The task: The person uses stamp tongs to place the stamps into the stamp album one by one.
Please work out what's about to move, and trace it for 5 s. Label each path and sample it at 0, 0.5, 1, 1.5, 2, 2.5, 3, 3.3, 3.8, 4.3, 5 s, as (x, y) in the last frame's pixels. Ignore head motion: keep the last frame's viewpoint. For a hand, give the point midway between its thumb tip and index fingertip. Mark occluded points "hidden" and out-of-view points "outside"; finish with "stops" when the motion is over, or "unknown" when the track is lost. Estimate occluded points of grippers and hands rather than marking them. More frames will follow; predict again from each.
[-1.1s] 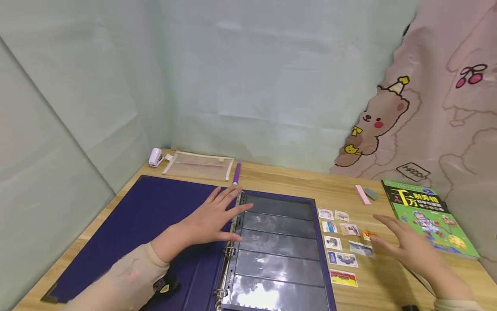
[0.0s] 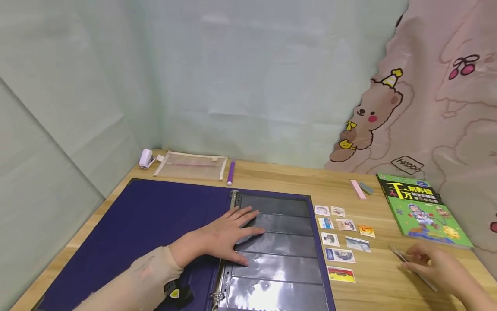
metal stamp tongs: (412, 268) (410, 267) (409, 258) (410, 248) (402, 239) (397, 233) (378, 217) (366, 210) (355, 207) (349, 204) (344, 203)
right hand: (396, 262) (399, 267) (402, 262) (401, 253) (395, 243) (391, 235) (374, 221) (364, 214) (353, 207) (346, 204) (343, 202)

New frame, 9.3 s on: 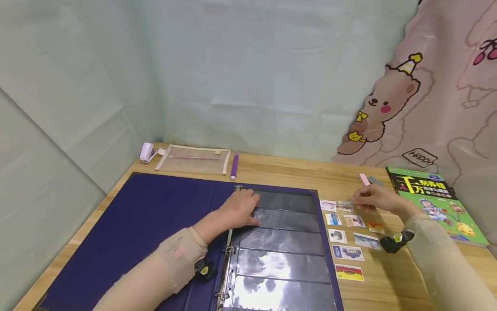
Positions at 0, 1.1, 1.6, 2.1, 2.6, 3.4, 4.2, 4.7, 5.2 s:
metal stamp tongs: (349, 202) (355, 199) (353, 195) (346, 194) (329, 196) (296, 196) (286, 203) stops
white stamp with pink oval design: (328, 206) (333, 200) (329, 196) (321, 197) (303, 197) (273, 197) (266, 208) (266, 215) (268, 214)
right hand: (346, 203) (353, 198) (353, 195) (346, 196) (326, 197) (291, 196) (282, 203) (282, 207) (285, 203)

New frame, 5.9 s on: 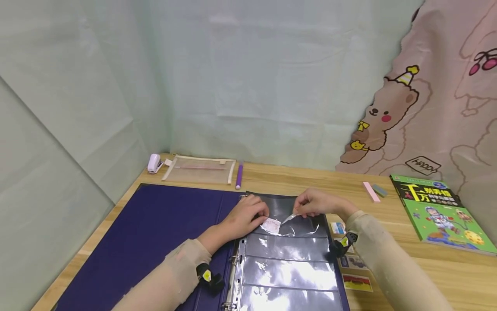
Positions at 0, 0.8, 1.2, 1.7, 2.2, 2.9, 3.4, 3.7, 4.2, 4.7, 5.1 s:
metal stamp tongs: (291, 217) (300, 206) (312, 198) (336, 196) (361, 201) (378, 210) (380, 213) (377, 212) (376, 213) (373, 213) (371, 214)
right hand: (288, 215) (296, 206) (310, 199) (333, 197) (360, 204) (378, 212) (378, 213) (375, 212) (373, 213) (371, 213) (368, 213)

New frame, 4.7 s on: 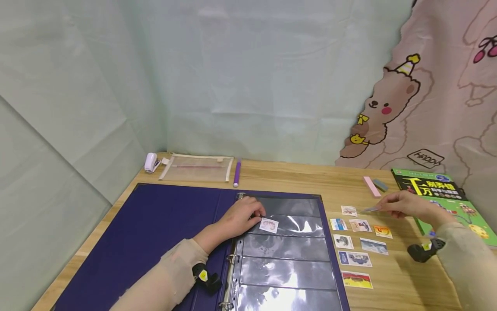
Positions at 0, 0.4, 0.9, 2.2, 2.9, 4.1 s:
metal stamp tongs: (374, 209) (371, 210) (369, 210) (360, 212) (360, 210) (362, 194)
small white stamp with brown picture: (349, 211) (346, 211) (344, 211) (336, 214) (337, 213) (335, 198)
right hand: (372, 209) (369, 210) (366, 209) (357, 211) (357, 207) (359, 193)

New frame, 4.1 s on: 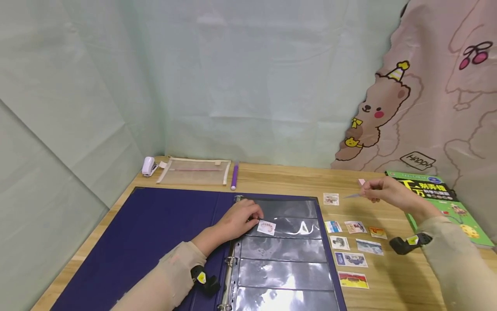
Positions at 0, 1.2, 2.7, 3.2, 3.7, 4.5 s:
metal stamp tongs: (356, 195) (317, 200) (312, 216) (310, 213) (310, 215) (313, 211)
small white stamp with brown picture: (331, 199) (294, 207) (292, 227) stops
right hand: (354, 194) (316, 199) (309, 214) (307, 210) (307, 213) (311, 208)

